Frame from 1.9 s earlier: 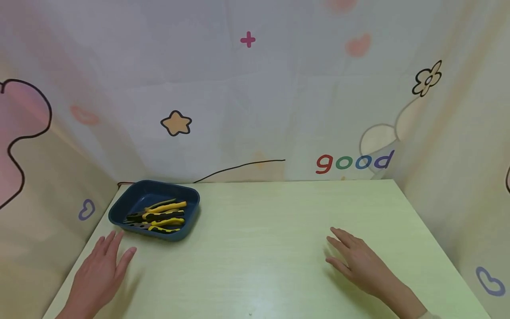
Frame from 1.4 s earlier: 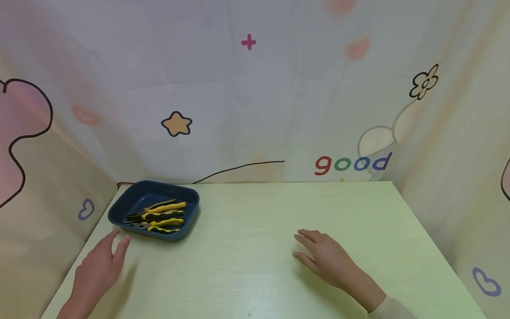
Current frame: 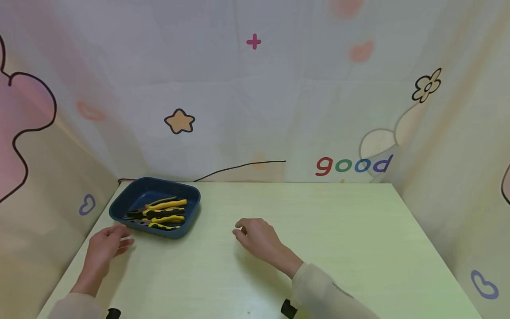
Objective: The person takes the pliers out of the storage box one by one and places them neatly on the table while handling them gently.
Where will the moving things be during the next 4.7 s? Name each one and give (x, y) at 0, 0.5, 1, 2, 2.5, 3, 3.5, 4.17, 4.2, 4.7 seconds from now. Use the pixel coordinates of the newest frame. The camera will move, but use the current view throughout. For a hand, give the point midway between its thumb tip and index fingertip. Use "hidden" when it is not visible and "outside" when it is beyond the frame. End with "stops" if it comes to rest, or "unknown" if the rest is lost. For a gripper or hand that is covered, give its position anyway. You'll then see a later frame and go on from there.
dark blue plastic storage box: (155, 207) (155, 207) (155, 207) (155, 207) (155, 207) (158, 209) (165, 212) (176, 217) (177, 217) (184, 220)
left hand: (134, 222) (134, 217) (139, 215) (143, 215) (143, 216) (145, 217) (150, 219) (157, 222) (157, 222) (163, 224)
right hand: (240, 225) (222, 219) (208, 215) (197, 219) (193, 219) (195, 220) (197, 226) (207, 235) (207, 235) (213, 240)

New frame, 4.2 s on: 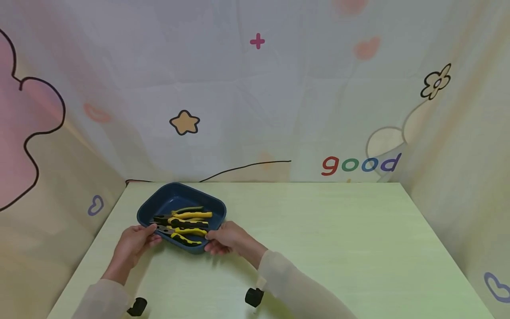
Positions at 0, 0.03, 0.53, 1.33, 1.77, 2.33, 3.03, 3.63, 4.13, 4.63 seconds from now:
dark blue plastic storage box: (182, 217) (182, 217) (190, 221) (202, 224) (210, 226) (221, 229) (232, 235) (239, 239) (246, 245) (250, 253)
left hand: (163, 223) (164, 223) (169, 224) (181, 226) (187, 228) (193, 228) (200, 236) (204, 238) (208, 243) (212, 254)
right hand: (212, 235) (213, 236) (219, 240) (231, 247) (238, 249) (256, 249) (273, 249) (283, 252) (290, 256) (296, 259)

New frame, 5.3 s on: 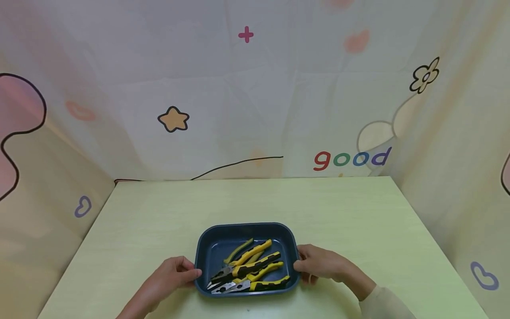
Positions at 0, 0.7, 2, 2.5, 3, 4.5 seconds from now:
dark blue plastic storage box: (247, 260) (252, 268) (256, 272) stops
left hand: (206, 266) (209, 275) (213, 275) (213, 268) (212, 265) (212, 263)
right hand: (293, 260) (299, 267) (305, 267) (300, 257) (288, 257) (257, 269)

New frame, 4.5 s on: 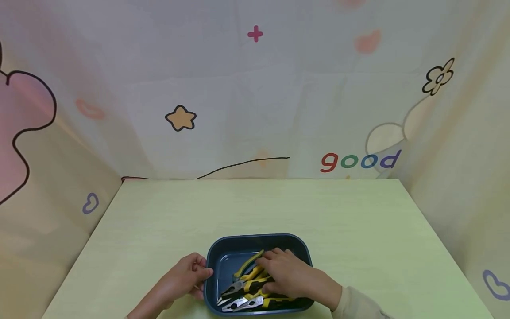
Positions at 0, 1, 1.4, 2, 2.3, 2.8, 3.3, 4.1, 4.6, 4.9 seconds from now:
yellow-and-black pliers with dark jaws: (253, 279) (253, 279) (253, 280) (253, 280) (252, 278) (252, 279) (264, 270) (284, 250) (298, 239) (304, 236)
right hand: (261, 270) (258, 270) (258, 271) (258, 270) (257, 267) (259, 274) (270, 269) (286, 252) (298, 241) (303, 238)

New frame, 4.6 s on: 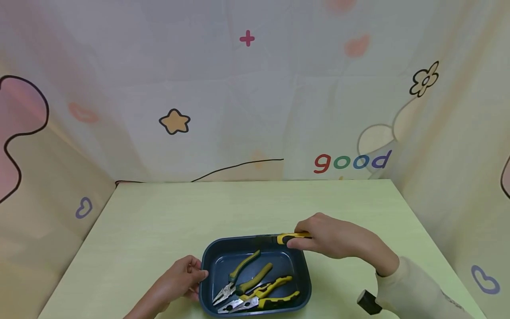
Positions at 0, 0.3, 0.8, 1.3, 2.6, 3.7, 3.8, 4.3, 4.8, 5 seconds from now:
yellow-and-black pliers with dark jaws: (291, 237) (296, 235) (306, 226) (317, 221) (352, 210) (368, 214) (370, 214) (379, 216) (389, 219) (392, 220)
right hand: (292, 240) (296, 237) (305, 230) (315, 226) (348, 216) (363, 218) (364, 218) (373, 221) (385, 223) (387, 221)

